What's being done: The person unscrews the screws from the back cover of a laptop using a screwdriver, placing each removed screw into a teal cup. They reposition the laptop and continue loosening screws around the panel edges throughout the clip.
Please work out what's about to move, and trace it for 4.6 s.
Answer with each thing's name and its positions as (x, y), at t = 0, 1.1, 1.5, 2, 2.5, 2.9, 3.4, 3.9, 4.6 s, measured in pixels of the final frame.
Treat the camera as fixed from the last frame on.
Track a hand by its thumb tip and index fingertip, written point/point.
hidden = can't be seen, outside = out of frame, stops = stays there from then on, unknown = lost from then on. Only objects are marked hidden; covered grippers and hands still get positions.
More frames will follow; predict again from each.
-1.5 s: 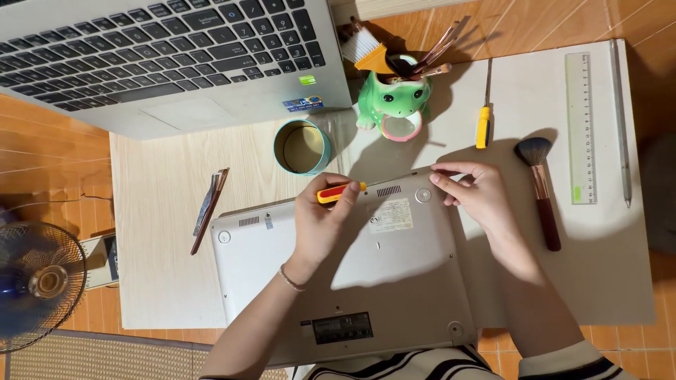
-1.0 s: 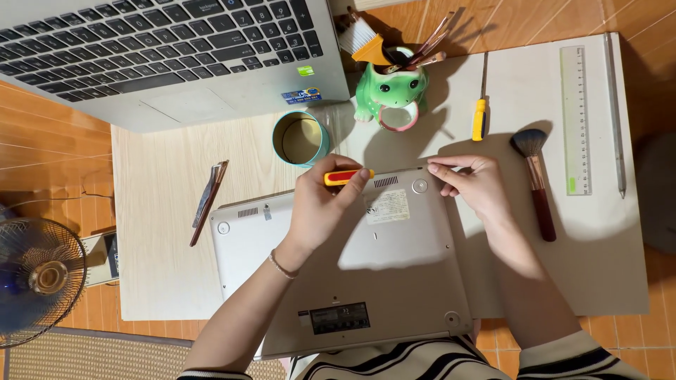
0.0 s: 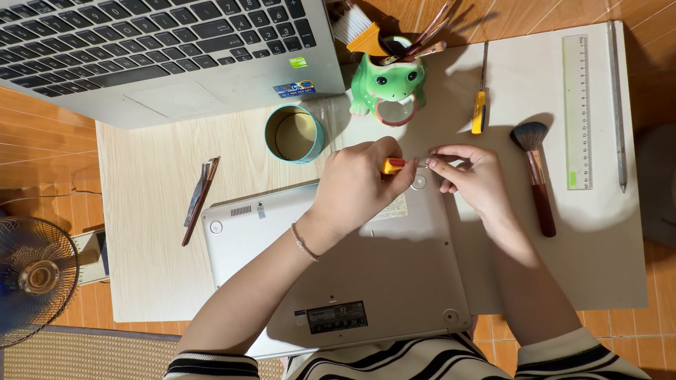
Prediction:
left hand: (415, 164)/(393, 164) (449, 161)/(445, 163) (461, 174)/(460, 176) (460, 178)/(472, 168) (460, 176)/(460, 182) (468, 183)/(495, 172) (458, 171)/(454, 173) (477, 185)/(475, 184) (476, 168)/(461, 157)
right hand: (432, 163)/(432, 153) (445, 164)/(447, 163) (446, 162)/(459, 136) (452, 158)/(460, 139) (424, 212)/(474, 192) (402, 209)/(463, 166) (421, 209)/(471, 185) (389, 208)/(470, 166) (452, 156)/(450, 147)

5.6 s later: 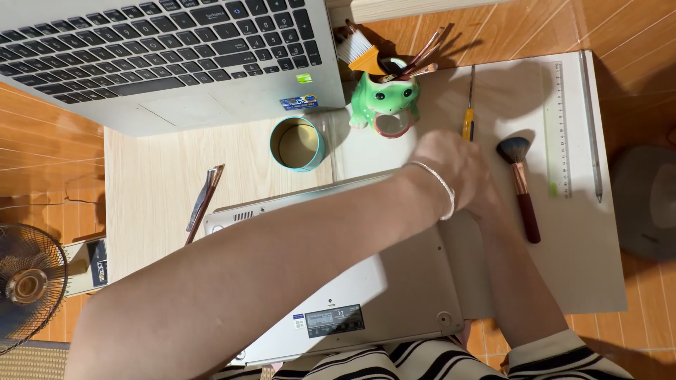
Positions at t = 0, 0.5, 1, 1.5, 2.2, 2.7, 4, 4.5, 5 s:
red and yellow screwdriver: hidden hidden hidden hidden hidden hidden (405, 154) (414, 149) (382, 161)
left hand: (450, 184)/(457, 178) (445, 179)/(451, 172) (464, 172)/(468, 165) (431, 194)/(449, 192) (412, 177)/(416, 168) (436, 165)/(439, 155) (405, 170)/(394, 173) (413, 162)/(401, 160) (388, 171)/(380, 158)
right hand: (435, 177)/(446, 151) (433, 175)/(438, 165) (437, 181)/(447, 152) (442, 176)/(462, 145) (434, 185)/(432, 174) (415, 189)/(426, 172) (419, 177)/(413, 179) (426, 171)/(417, 169) (428, 169)/(417, 166)

